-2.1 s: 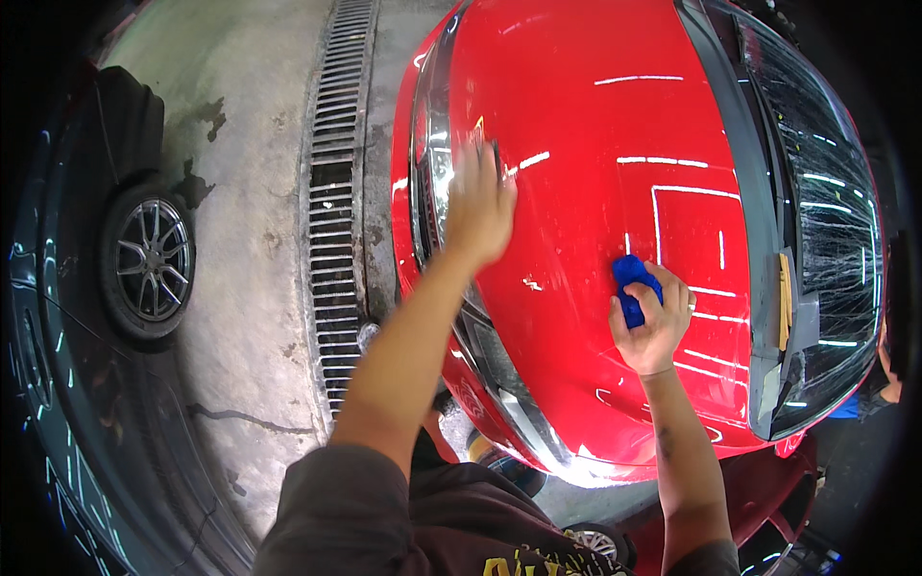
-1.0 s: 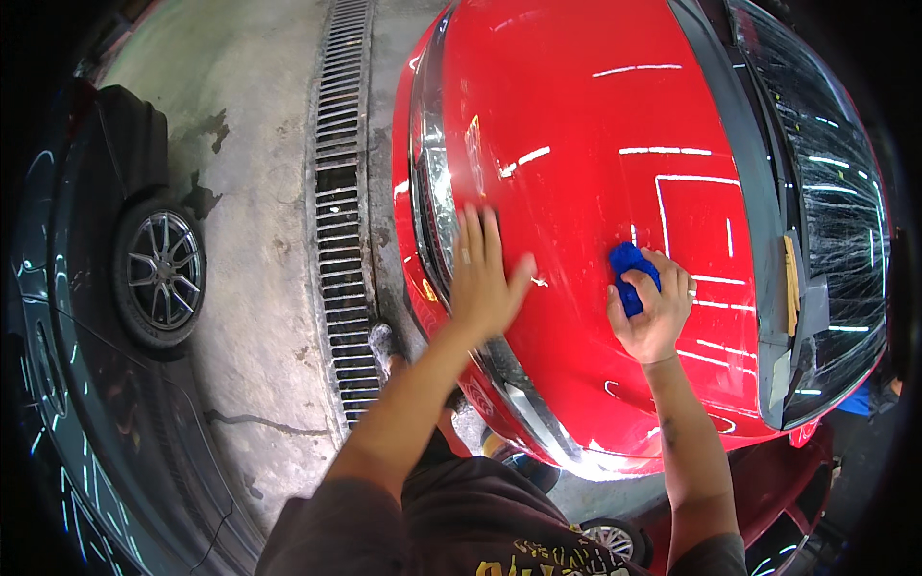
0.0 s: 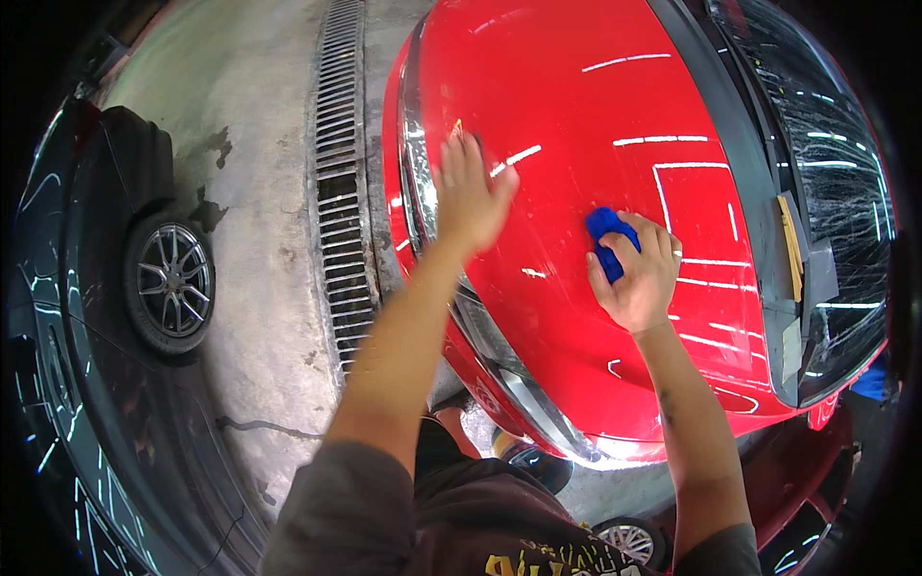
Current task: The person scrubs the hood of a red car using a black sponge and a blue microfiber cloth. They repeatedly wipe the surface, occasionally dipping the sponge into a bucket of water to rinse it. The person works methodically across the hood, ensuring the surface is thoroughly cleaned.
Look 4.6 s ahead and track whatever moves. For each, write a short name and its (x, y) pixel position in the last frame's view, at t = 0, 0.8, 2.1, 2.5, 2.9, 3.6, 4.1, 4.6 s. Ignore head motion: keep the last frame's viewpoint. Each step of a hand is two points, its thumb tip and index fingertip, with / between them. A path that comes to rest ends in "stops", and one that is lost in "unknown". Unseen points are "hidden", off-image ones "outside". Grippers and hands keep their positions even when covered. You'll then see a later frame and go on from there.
blue microfiber cloth: (612, 239) (610, 235) (580, 170) (577, 171) (578, 173) (585, 177) stops
flat black sponge pad: hidden (507, 306) hidden hidden (459, 80) (470, 159) (466, 184) (467, 192)
left hand: (510, 176)/(461, 144) (549, 305)/(498, 267) (502, 156)/(451, 123) (488, 96)/(443, 78) (504, 110)/(461, 78) (514, 182)/(468, 138) (510, 206)/(466, 160) (507, 212)/(466, 162)
right hand: (596, 255)/(606, 240) (597, 254)/(604, 229) (561, 181)/(570, 163) (561, 184)/(569, 166) (562, 187)/(570, 168) (567, 189)/(575, 171) stops

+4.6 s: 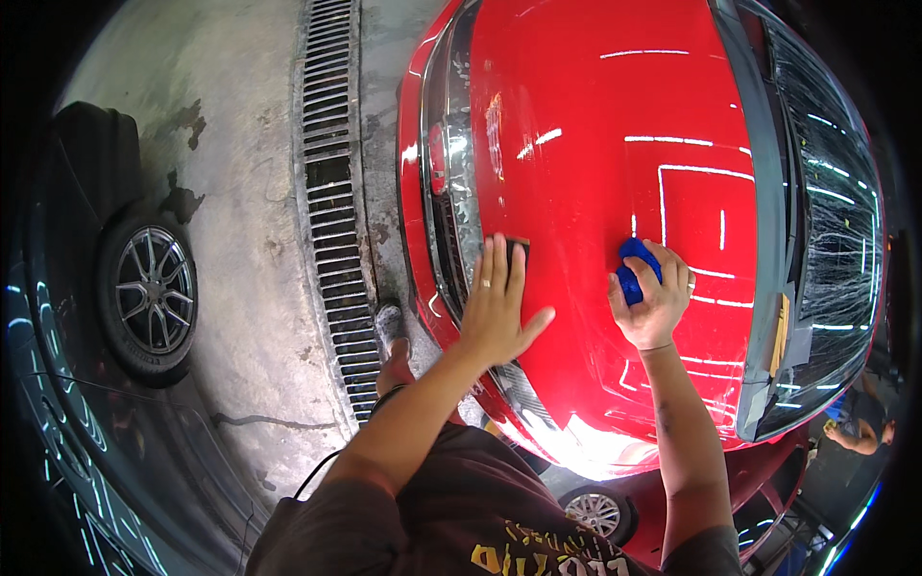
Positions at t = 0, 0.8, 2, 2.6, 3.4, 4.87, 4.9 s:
blue microfiber cloth: (638, 268) (637, 269) (627, 261) (629, 259) (628, 250) (594, 209) (588, 201)
flat black sponge pad: (510, 259) (499, 229) (476, 94) (484, 152) (534, 328) (512, 312) (511, 311)
left hand: (551, 288)/(510, 223) (551, 261)/(502, 198) (537, 131)/(482, 90) (535, 190)/(480, 148) (571, 354)/(536, 304) (550, 346)/(513, 293) (552, 346)/(514, 293)
right hand: (615, 274)/(628, 260) (614, 275)/(627, 260) (609, 271)/(622, 256) (608, 267)/(621, 251) (608, 260)/(622, 241) (573, 213)/(584, 200) (573, 209)/(585, 196)

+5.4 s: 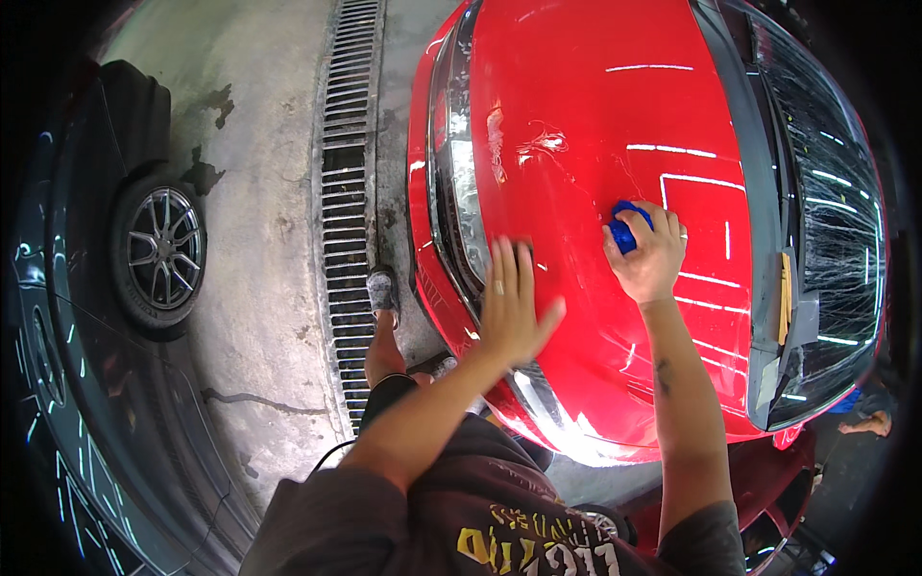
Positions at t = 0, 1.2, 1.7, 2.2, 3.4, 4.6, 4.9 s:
blue microfiber cloth: (628, 226) (623, 238) (621, 244) (563, 168) (607, 277) (504, 459) (505, 441)
flat black sponge pad: (516, 261) (482, 17) (500, 23) (492, 143) (490, 88) (497, 405) (455, 390)
left hand: (560, 295)/(516, 239) (520, 37)/(485, 15) (543, 53)/(507, 25) (516, 182)/(501, 140) (484, 69)/(471, 83) (497, 406)/(497, 400) (458, 394)/(456, 383)
right hand: (608, 230)/(621, 216) (602, 246)/(615, 229) (602, 255)/(615, 228) (530, 172)/(541, 157) (595, 267)/(620, 273) (502, 460)/(507, 464) (491, 432)/(506, 436)

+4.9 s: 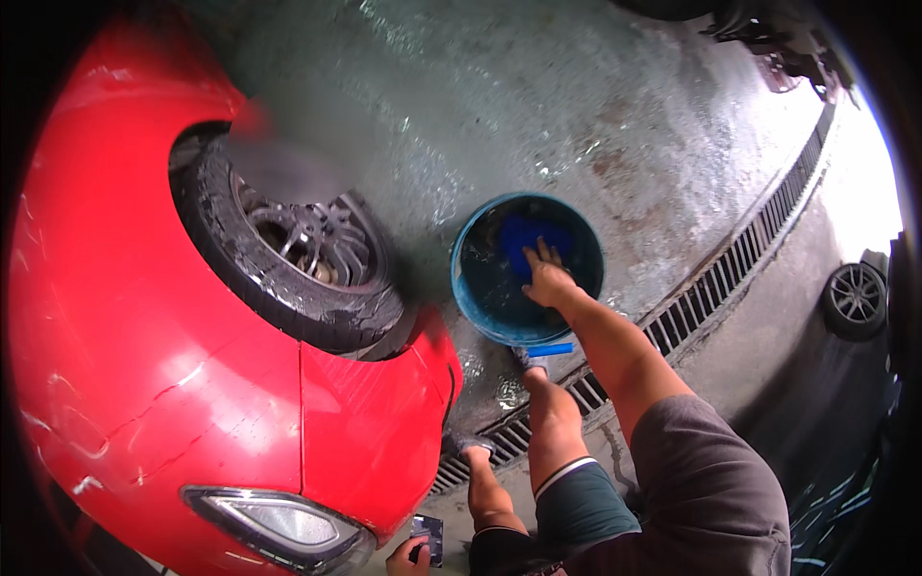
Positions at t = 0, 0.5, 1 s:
blue microfiber cloth: (533, 245) (549, 250) (347, 438)
flat black sponge pad: (426, 539) (457, 534) outside
left hand: (425, 547)/(420, 540) (465, 548)/(455, 536) outside/(419, 575)
right hand: (525, 289)/(523, 247) (546, 253)/(556, 242) (408, 486)/(392, 419)

